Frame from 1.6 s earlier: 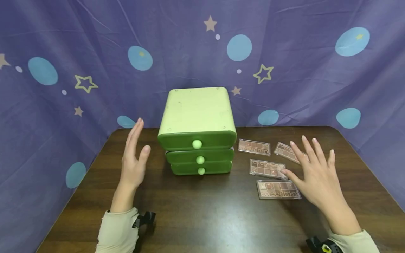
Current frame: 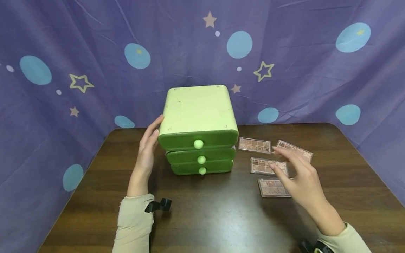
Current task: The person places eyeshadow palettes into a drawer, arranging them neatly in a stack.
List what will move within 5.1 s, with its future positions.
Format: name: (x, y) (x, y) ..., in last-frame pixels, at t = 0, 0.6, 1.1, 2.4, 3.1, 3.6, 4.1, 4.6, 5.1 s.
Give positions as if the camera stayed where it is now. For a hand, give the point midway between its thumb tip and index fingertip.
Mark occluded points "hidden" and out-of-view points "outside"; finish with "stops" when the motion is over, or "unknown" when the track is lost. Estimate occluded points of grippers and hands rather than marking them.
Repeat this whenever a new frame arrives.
green drawer with round knob: (198, 139) (198, 139) (198, 139) (199, 144) (199, 152) (199, 157) stops
right hand: (269, 157) (216, 150) (195, 148) (194, 154) (194, 168) (195, 178) (195, 182) (215, 194) (246, 192)

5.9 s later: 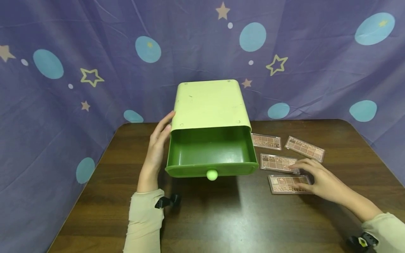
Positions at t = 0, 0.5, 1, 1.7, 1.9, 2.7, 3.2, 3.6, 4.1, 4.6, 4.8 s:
clear-cased eyeshadow palette: (290, 184) (290, 184) (291, 184) (293, 181) (294, 177) (291, 158) (267, 149) (246, 145) (223, 149) (216, 150) (217, 153)
right hand: (288, 178) (290, 183) (290, 186) (294, 183) (295, 179) (295, 160) (273, 150) (251, 149) (227, 152) (217, 151) (218, 153)

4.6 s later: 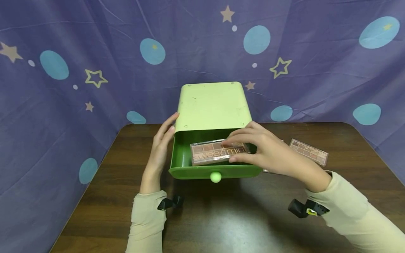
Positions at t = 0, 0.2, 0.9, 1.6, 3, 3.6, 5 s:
clear-cased eyeshadow palette: (220, 152) (221, 155) (221, 155) (221, 160) stops
right hand: (221, 153) (222, 155) (224, 152) (240, 150) (281, 165) (286, 169) (283, 169)

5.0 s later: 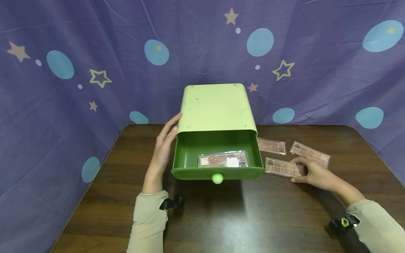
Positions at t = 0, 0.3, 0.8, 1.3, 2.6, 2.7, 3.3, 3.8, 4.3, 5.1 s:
clear-cased eyeshadow palette: (284, 168) (285, 167) (288, 164) (292, 159) (264, 150) (258, 149) (237, 150) (234, 154) (232, 156) (230, 160)
right hand: (285, 171) (287, 171) (291, 167) (295, 165) (268, 153) (262, 152) (243, 153) (239, 156) (238, 156) (254, 150)

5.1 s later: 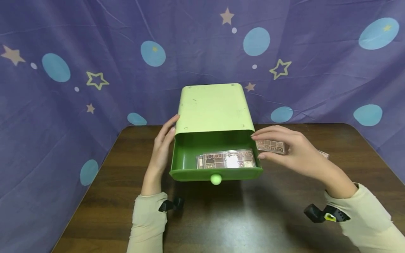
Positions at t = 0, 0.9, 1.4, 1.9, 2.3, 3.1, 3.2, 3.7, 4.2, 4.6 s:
right hand: (252, 149) (298, 148) (306, 149) (309, 152) (307, 154) (305, 154) (305, 153) (308, 152) (305, 150) (303, 153)

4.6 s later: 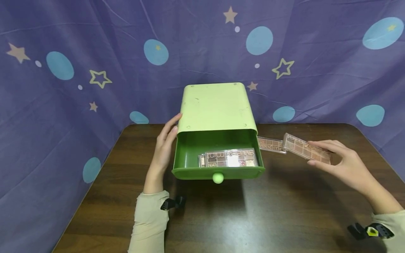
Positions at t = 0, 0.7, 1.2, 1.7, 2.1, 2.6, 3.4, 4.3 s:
clear-cased eyeshadow palette: (307, 150) (293, 148) (271, 148) (251, 149) (242, 152) (232, 155) stops
right hand: (305, 153) (292, 153) (269, 152) (249, 154) (239, 155) (231, 156) (233, 152) (271, 142)

